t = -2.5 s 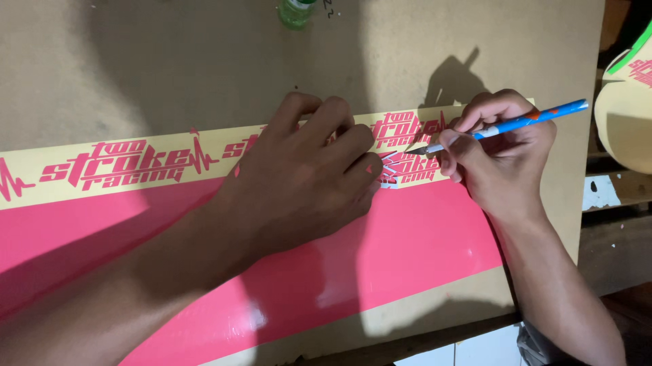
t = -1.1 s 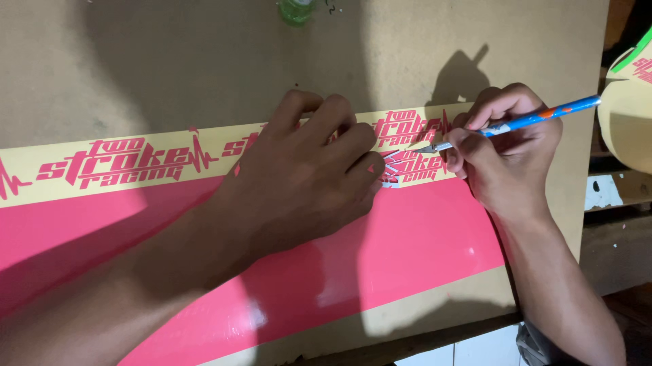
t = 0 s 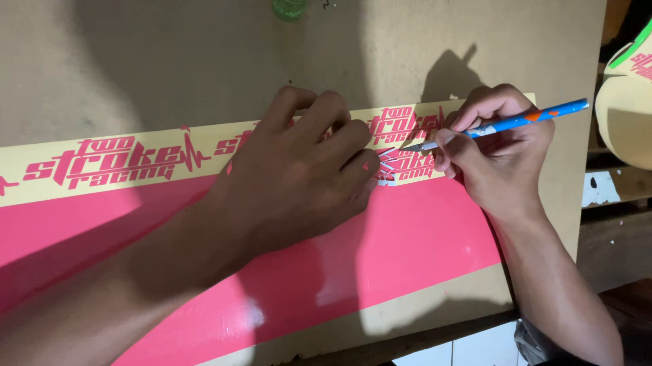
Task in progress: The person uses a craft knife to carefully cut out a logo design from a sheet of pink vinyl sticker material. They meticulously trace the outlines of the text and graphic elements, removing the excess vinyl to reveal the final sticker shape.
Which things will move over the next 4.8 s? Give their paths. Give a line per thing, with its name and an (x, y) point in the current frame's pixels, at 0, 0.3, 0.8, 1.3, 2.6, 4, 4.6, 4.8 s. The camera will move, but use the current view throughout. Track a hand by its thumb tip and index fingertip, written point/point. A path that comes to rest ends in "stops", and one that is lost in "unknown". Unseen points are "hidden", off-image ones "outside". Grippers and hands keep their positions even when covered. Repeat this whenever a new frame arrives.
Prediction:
blue craft knife: (494, 127) (493, 127) (491, 132) (489, 129) (496, 126) (442, 151) (439, 145) (441, 145)
left hand: (365, 143)/(342, 171) (363, 143)/(340, 171) (360, 142)/(339, 173) (356, 141)/(339, 174) (358, 142)/(339, 173) (356, 142)/(337, 173) (354, 140)/(337, 176) (352, 135)/(338, 174)
right hand: (437, 125)/(462, 132) (436, 123)/(462, 131) (432, 128)/(460, 136) (433, 127)/(453, 133) (444, 120)/(465, 126) (396, 154)/(411, 141) (404, 144)/(410, 143) (400, 146)/(413, 143)

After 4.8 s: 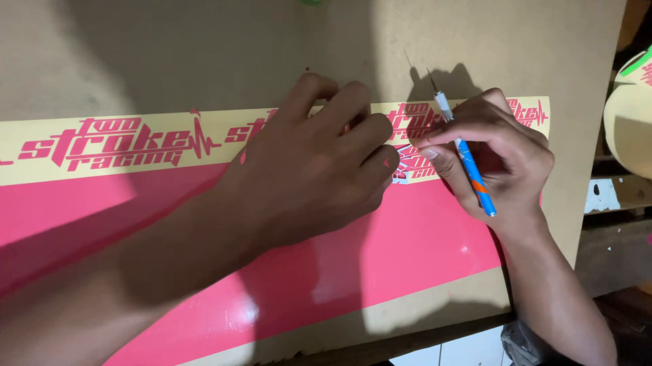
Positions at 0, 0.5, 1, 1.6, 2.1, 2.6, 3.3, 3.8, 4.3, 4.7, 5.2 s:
blue craft knife: (461, 144) (472, 151) (501, 138) (528, 117) (582, 101) (539, 112) (494, 146) (498, 141) (519, 129) (492, 134) (497, 135)
left hand: (373, 129)/(355, 168) (373, 131)/(353, 171) (384, 133)/(357, 168) (371, 131)/(352, 168) (395, 139)/(352, 153) (393, 142)/(353, 147) (380, 137)/(351, 153) (371, 138)/(353, 160) (362, 134)/(349, 159) (377, 137)/(353, 159) (379, 144)/(353, 160)
right hand: (417, 143)/(432, 141) (423, 151)/(443, 146) (462, 132)/(475, 132) (492, 117)/(513, 108) (548, 99)/(528, 89) (458, 134)/(487, 125) (423, 161)/(449, 154) (425, 155)/(455, 153) (452, 158)/(490, 137) (423, 156)/(465, 141) (430, 151)/(470, 143)

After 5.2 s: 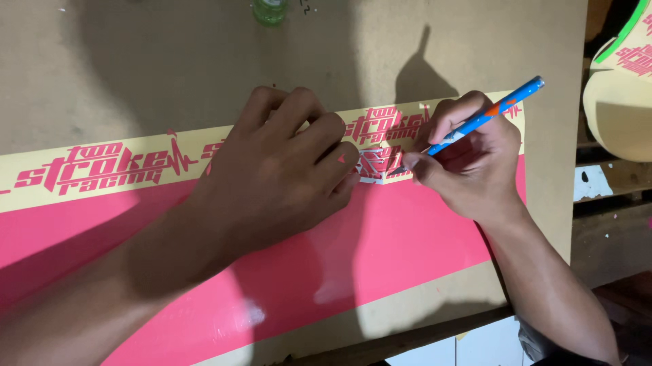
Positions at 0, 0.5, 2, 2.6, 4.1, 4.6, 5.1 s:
blue craft knife: (464, 130) (461, 131) (434, 134) (432, 133) (495, 151) (488, 127) (487, 128)
left hand: (348, 147)/(323, 164) (350, 144)/(323, 164) (327, 151)/(319, 163) (325, 155)/(320, 165) (327, 148)/(324, 157) (343, 148)/(323, 153) (345, 155)/(323, 151)
right hand: (404, 150)/(439, 140) (401, 151)/(437, 140) (382, 170)/(396, 142) (383, 171)/(392, 147) (423, 156)/(448, 144) (428, 142)/(445, 131) (422, 152)/(445, 138)

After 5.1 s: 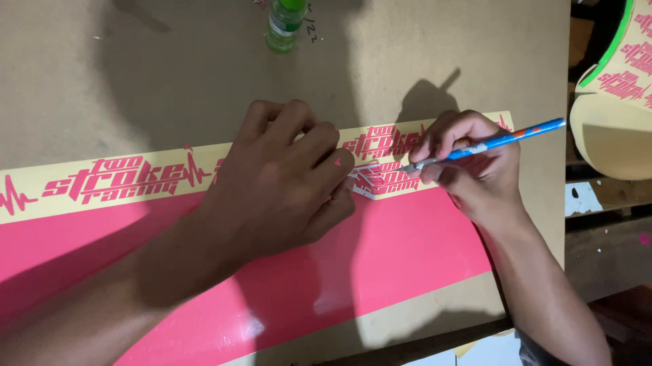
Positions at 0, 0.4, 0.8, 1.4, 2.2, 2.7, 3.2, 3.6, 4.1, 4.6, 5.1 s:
blue craft knife: (479, 148) (476, 157) (481, 152) (471, 148) (460, 150) (457, 148) (461, 151) (459, 152) (460, 150) (457, 153) (461, 157)
left hand: (348, 171)/(328, 168) (350, 173)/(327, 170) (353, 171)/(325, 160) (342, 156)/(322, 158) (330, 151)/(321, 159) (330, 151)/(320, 162) (328, 151)/(319, 160) (328, 151)/(319, 160) (323, 147)/(320, 157) (324, 146)/(321, 154) (321, 144)/(323, 151)
right hand: (420, 170)/(441, 157) (411, 164)/(432, 160) (412, 171)/(432, 164) (412, 166)/(426, 165) (402, 168)/(417, 166) (403, 169)/(418, 167) (404, 170)/(419, 167) (401, 169)/(417, 169) (405, 170)/(420, 167) (398, 172)/(415, 169) (398, 174)/(414, 174)

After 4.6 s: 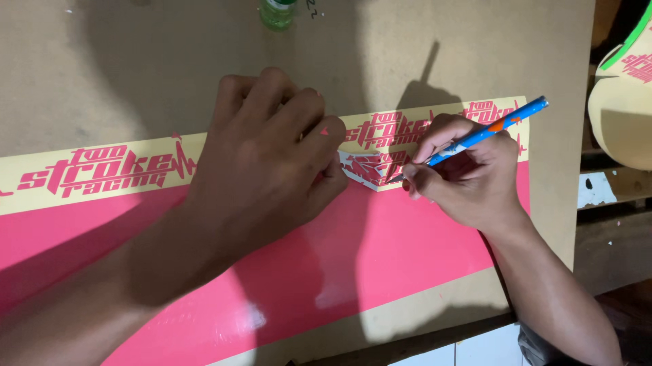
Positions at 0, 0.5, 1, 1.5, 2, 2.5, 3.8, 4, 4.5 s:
blue craft knife: (467, 142) (471, 147) (470, 144) (472, 145) (471, 146) (472, 141) (504, 114) stops
left hand: (323, 135)/(318, 144) (319, 133)/(321, 141) (327, 139)/(323, 139) (321, 136)/(320, 141) (322, 133)/(320, 141) (317, 135)/(322, 139) (335, 144)/(314, 149) (331, 138)/(318, 148) (349, 160)/(308, 148)
right hand: (402, 162)/(420, 160) (402, 165)/(420, 165) (402, 162)/(421, 162) (406, 161)/(423, 164) (401, 164)/(421, 166) (406, 162)/(425, 162) (449, 132)/(467, 130) stops

